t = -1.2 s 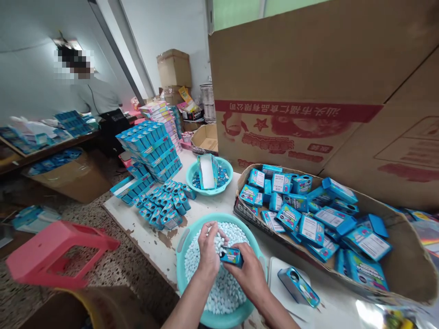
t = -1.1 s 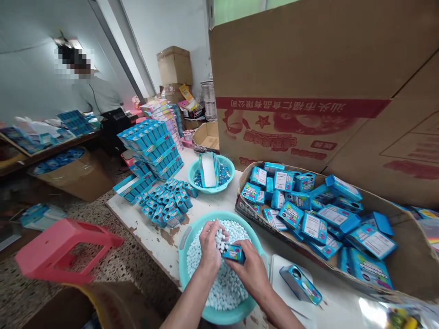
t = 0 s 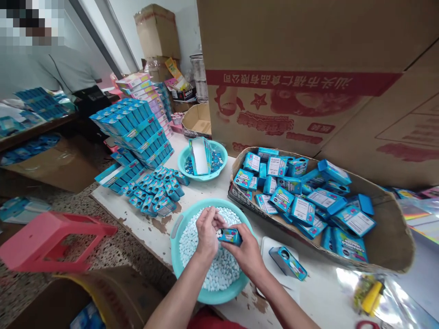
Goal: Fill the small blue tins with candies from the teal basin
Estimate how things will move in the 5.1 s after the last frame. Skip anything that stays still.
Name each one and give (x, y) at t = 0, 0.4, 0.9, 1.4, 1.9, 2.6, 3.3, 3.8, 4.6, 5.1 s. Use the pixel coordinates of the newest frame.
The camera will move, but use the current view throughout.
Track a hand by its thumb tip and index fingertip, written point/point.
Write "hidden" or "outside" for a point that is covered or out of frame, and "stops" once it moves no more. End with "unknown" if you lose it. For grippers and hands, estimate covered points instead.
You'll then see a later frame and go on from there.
small blue candy tin: (288, 263) (288, 263) (288, 263) (288, 263) (288, 263) (288, 263) (288, 263) (288, 263) (296, 261) (218, 197)
small blue candy tin: (228, 236) (246, 242) (252, 238) (227, 244) (225, 244) (229, 242) (234, 246) (367, 296) (356, 316) (290, 261)
left hand: (215, 206)/(218, 213) (209, 202)/(213, 206) (236, 236)/(234, 235) (212, 220)/(211, 223) (212, 209)/(212, 219) (220, 211)/(218, 221) (225, 213)/(220, 224) (221, 228)/(218, 230) (285, 254)/(282, 254) (211, 207)/(209, 205)
right hand: (224, 242)/(227, 232) (240, 245)/(245, 235) (249, 243)/(255, 235) (228, 250)/(230, 241) (224, 250)/(227, 238) (228, 248)/(229, 238) (228, 252)/(235, 241) (360, 299)/(376, 294) (352, 313)/(362, 311) (289, 266)/(294, 260)

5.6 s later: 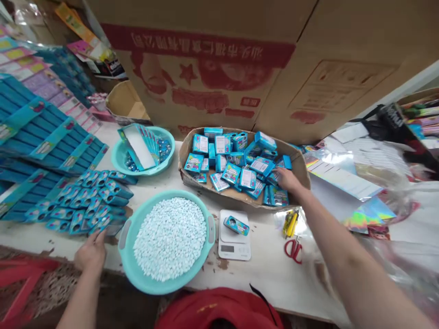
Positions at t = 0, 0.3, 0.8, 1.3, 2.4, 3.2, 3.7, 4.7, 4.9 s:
small blue candy tin: hidden hidden (277, 178) (201, 237) (182, 237) (186, 235) (195, 228) (183, 237) (181, 234)
left hand: (108, 228)/(105, 234) (138, 226)/(139, 226) (191, 230)/(189, 229) (157, 219)/(158, 223) (159, 216)/(163, 221) (157, 207)/(165, 210) (196, 226)/(194, 225) (151, 213)/(158, 219) (151, 211)/(159, 219)
right hand: (278, 176)/(274, 171) (277, 172)/(276, 176) (280, 184)/(282, 191) (202, 239)/(203, 222) (176, 246)/(178, 233) (183, 241)/(188, 228) (193, 235)/(199, 221) (179, 241)/(178, 230) (180, 238)/(180, 228)

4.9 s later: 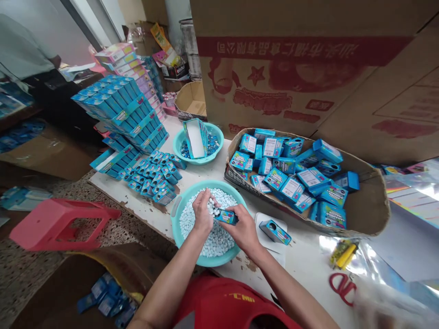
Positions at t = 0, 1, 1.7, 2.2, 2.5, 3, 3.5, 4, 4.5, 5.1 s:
small blue candy tin: (225, 217) (225, 216) (226, 215) (290, 246) (342, 270) (332, 265) (318, 259) (319, 260) (324, 263) (320, 259)
left hand: (208, 188)/(212, 197) (213, 187)/(213, 195) (217, 188)/(215, 190) (226, 207)/(224, 206) (272, 220)/(270, 221) (266, 209)/(261, 211) (226, 211)/(223, 211) (265, 220)/(275, 226) (273, 212)/(280, 215) (229, 222)/(227, 221)
right hand: (223, 219)/(225, 211) (223, 220)/(224, 210) (224, 219)/(226, 210) (289, 250)/(295, 240) (343, 268)/(351, 266) (333, 263)/(341, 261) (318, 256)/(327, 254) (320, 258)/(328, 255) (325, 260)/(334, 260) (319, 255)/(328, 253)

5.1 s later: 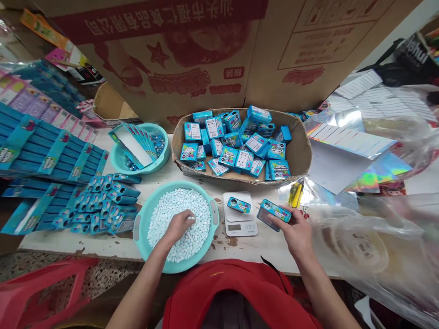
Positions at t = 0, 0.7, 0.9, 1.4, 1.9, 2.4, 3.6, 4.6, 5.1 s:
small blue candy tin: (239, 206) (239, 206) (239, 206) (239, 206) (239, 206) (239, 206) (145, 192) stops
small blue candy tin: (274, 215) (276, 217) (279, 217) (276, 216) (272, 215) (276, 216) (244, 205) (235, 206) (210, 213)
left hand: (195, 220)/(194, 220) (230, 203)/(234, 201) (230, 203)/(238, 200) (192, 194)/(192, 196) (209, 207)/(211, 206) (235, 205)/(234, 199) (170, 202)/(169, 204) (181, 192)/(182, 201) (187, 185)/(189, 199)
right hand: (270, 214)/(278, 207) (273, 215)/(281, 209) (276, 216)/(284, 211) (273, 214)/(281, 209) (269, 214)/(277, 208) (272, 214)/(281, 209) (265, 208)/(270, 205) (231, 208)/(234, 199) (205, 216)/(207, 206)

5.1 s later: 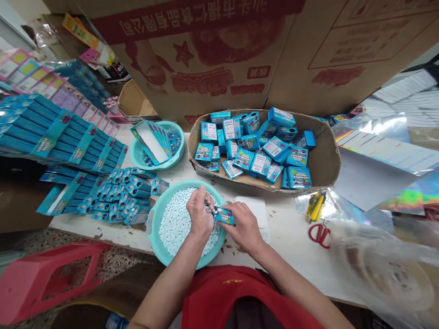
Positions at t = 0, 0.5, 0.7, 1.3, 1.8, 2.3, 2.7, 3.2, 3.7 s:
small blue candy tin: (223, 216) (251, 213) (255, 212) (254, 213) (254, 213) (254, 215) (236, 218) (135, 237) (127, 228)
left hand: (205, 186)/(205, 200) (196, 204)/(192, 199) (196, 206)/(193, 201) (196, 206)/(196, 205) (196, 205)/(198, 205) (249, 216)/(249, 199) (236, 232)/(225, 195) (129, 238)/(121, 230) (130, 223)/(112, 227)
right hand: (218, 219)/(221, 209) (249, 216)/(252, 207) (253, 213)/(258, 207) (270, 231)/(277, 217) (260, 225)/(266, 212) (256, 220)/(257, 212) (234, 226)/(234, 216) (220, 204)/(222, 191) (253, 169)/(260, 155)

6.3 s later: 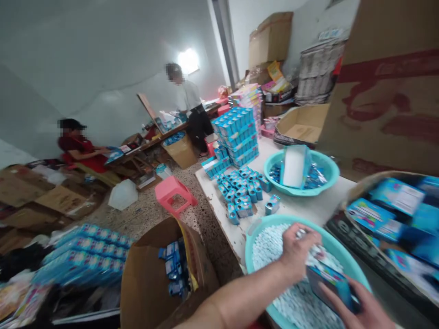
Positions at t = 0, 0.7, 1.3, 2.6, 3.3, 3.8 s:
small blue candy tin: (332, 287) (333, 279) (331, 279) (329, 273) (328, 278) (329, 282)
left hand: (317, 231)/(308, 233) (321, 231)/(319, 240) (331, 235)/(328, 244) (305, 236)/(301, 240) (316, 230)/(311, 234) (326, 232)/(320, 240)
right hand: (321, 286)/(331, 280) (328, 282)/(331, 267) (327, 285)/(330, 270) (337, 290)/(336, 272) (327, 286)/(328, 269) (334, 292)/(333, 274)

